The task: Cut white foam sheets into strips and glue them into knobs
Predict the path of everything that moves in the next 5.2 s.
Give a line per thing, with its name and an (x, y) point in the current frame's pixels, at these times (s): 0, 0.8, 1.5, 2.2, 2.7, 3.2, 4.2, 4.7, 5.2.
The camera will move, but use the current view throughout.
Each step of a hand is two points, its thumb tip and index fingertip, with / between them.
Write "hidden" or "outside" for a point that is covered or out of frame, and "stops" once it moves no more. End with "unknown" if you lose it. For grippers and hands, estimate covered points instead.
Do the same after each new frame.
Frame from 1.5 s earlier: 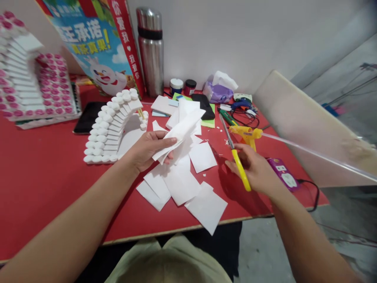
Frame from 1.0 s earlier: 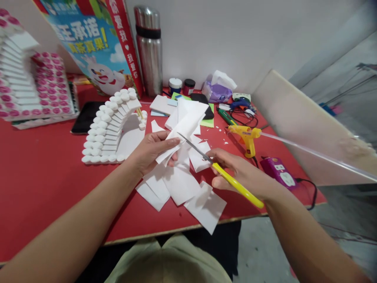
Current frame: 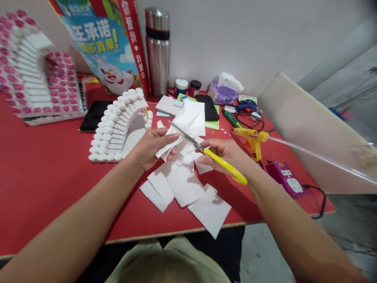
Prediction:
yellow and red scissors: (206, 151) (217, 133) (220, 134) (218, 135) (216, 134) (217, 135) (216, 134) (218, 135) (217, 140)
white foam staircase model: (120, 128) (120, 128) (120, 128) (120, 128) (124, 138) (118, 135) (118, 132) (92, 126) (91, 132)
folded white sheet: (178, 135) (179, 136) (162, 127) stops
white square piece: (210, 211) (210, 211) (201, 184) (204, 166) stops
white square piece: (154, 197) (154, 197) (154, 188) (161, 177) (155, 176) stops
white square piece: (160, 184) (160, 184) (150, 162) (161, 170) (158, 164) stops
white square piece: (186, 186) (186, 186) (168, 149) (181, 160) (176, 155) stops
left hand: (183, 135)/(178, 140) (186, 144)/(186, 124) (196, 169)/(199, 172) (191, 143)/(193, 140) (146, 109)/(154, 104) (140, 108)/(143, 113) (129, 127)/(108, 102) (104, 119)/(60, 89) (104, 123)/(57, 89)
right hand: (193, 161)/(199, 155) (214, 134)/(217, 135) (214, 136)/(218, 134) (213, 138)/(217, 136) (212, 138)/(216, 137) (211, 138)/(216, 136) (211, 138)/(215, 136) (211, 138)/(215, 136) (214, 113)/(216, 113)

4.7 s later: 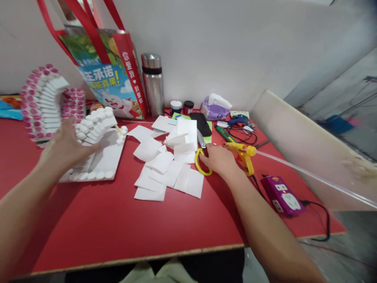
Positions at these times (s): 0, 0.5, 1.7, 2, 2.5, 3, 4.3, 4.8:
yellow and red scissors: (204, 152) (200, 171) stops
white foam staircase model: (93, 147) (92, 152) (84, 154) stops
folded white sheet: (148, 149) (148, 149) (129, 148) stops
thin white sheet: hidden hidden hidden hidden (182, 136) (184, 142) (191, 127) (163, 143)
white folded offcut: (177, 141) (177, 141) (174, 139) (173, 138) (160, 170) (167, 175) stops
left hand: (103, 141)/(70, 118) (103, 144)/(67, 118) (161, 145)/(159, 136) (149, 138)/(149, 132) (160, 144)/(162, 142) (165, 167)/(179, 167) (175, 160)/(164, 125) (158, 143)/(164, 141)
right hand: (202, 154)/(207, 152) (202, 131)/(206, 131) unknown

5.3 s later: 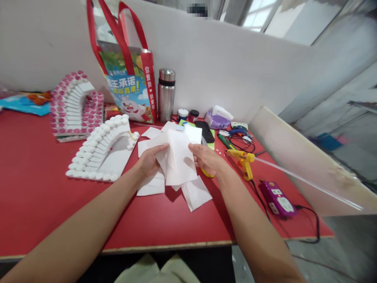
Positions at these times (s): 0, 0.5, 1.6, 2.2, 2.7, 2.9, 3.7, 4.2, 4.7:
thin white sheet: (178, 156) (187, 150) (186, 155) (181, 152) (180, 150) (179, 150) (177, 148) stops
left hand: (169, 144)/(173, 144) (175, 151)/(174, 146) (171, 147)/(169, 149) (173, 146)/(171, 145) (170, 143)/(169, 142) (170, 143)/(169, 142) (169, 141)/(167, 141) (169, 139)/(165, 142) (169, 141)/(165, 143)
right hand: (184, 146)/(187, 148) (197, 148)/(198, 143) (200, 145)/(200, 145) (194, 149)/(194, 144) unknown

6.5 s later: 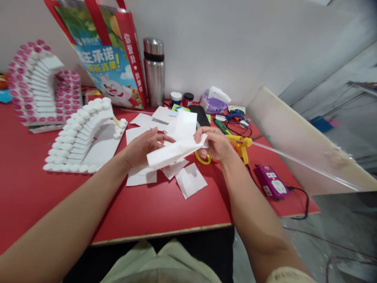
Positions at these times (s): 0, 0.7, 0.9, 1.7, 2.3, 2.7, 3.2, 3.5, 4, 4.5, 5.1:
yellow and red scissors: (203, 156) (203, 156) (203, 156) (199, 142) (203, 143) (193, 147) (191, 148) (190, 148) (190, 148) (193, 145) (203, 143)
thin white sheet: (176, 151) (171, 149) (171, 151) (164, 133) (158, 126) (167, 136) (166, 137) (166, 137) (166, 137) (161, 150) (152, 135)
right hand: (200, 139)/(199, 141) (180, 138)/(185, 128) (186, 132)/(191, 128) (201, 147)/(206, 137) (202, 153)/(198, 146) (192, 160)/(190, 149) (189, 162)/(190, 150) (188, 161)/(189, 151) (187, 160)/(189, 151) (192, 154)/(193, 146) (202, 143)/(206, 140)

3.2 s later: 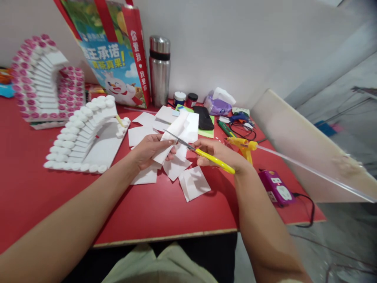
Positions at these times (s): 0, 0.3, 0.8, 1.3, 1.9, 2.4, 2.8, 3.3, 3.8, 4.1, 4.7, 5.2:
yellow and red scissors: (197, 151) (197, 151) (197, 152) (202, 149) (208, 145) (208, 164) stops
thin white sheet: (170, 138) (170, 138) (170, 138) (165, 151) (156, 135) (159, 135) (160, 137) (160, 137) (160, 137) (160, 137) hidden hidden
thin white sheet: hidden hidden hidden hidden (188, 127) (188, 127) (188, 127) (210, 116) (205, 145) (195, 158) (180, 137) (184, 142)
left hand: (177, 142)/(175, 144) (177, 142)/(174, 145) (177, 142)/(173, 146) (177, 144)/(174, 147) (165, 135)/(161, 121) (164, 135)/(165, 124) (164, 136)/(166, 127) (171, 138)/(171, 124) (156, 124)/(165, 114) (184, 154)/(188, 149) (169, 136)/(165, 127) (171, 137)/(170, 133)
right hand: (193, 165)/(194, 152) (193, 164)/(193, 153) (192, 163)/(193, 153) (197, 157)/(198, 148) (205, 144)/(210, 142) (197, 141)/(194, 140) (196, 138)/(194, 143) (236, 115)/(237, 120) (225, 123)/(224, 130) (200, 131)/(193, 134) (191, 141)/(191, 135) (200, 139)/(198, 133)

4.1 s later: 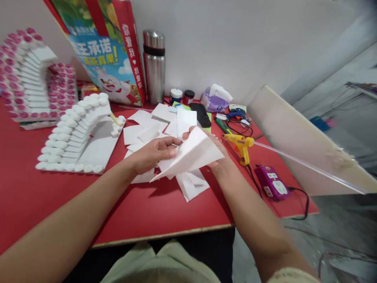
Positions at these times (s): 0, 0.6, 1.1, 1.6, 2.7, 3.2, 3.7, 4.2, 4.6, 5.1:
thin white sheet: (191, 155) (176, 134) (181, 139) (184, 146) (177, 144) (180, 144) (179, 145) (180, 143) (178, 140) (179, 137)
left hand: (180, 152)/(185, 146) (165, 134)/(161, 125) (167, 135)/(167, 131) (162, 136)/(162, 133) (168, 139)/(164, 127) (162, 130)/(159, 136) (163, 131)/(162, 136) (174, 145)/(172, 137) (171, 139)/(170, 135) (169, 136)/(171, 133)
right hand: (196, 128)/(190, 131) (188, 138)/(188, 132) (196, 137)/(195, 130) (201, 135)/(200, 130) (196, 141)/(197, 131) (192, 144)/(197, 139) (181, 145)/(189, 139) (181, 143)/(189, 139) (195, 139)/(194, 132) (193, 140)/(191, 133)

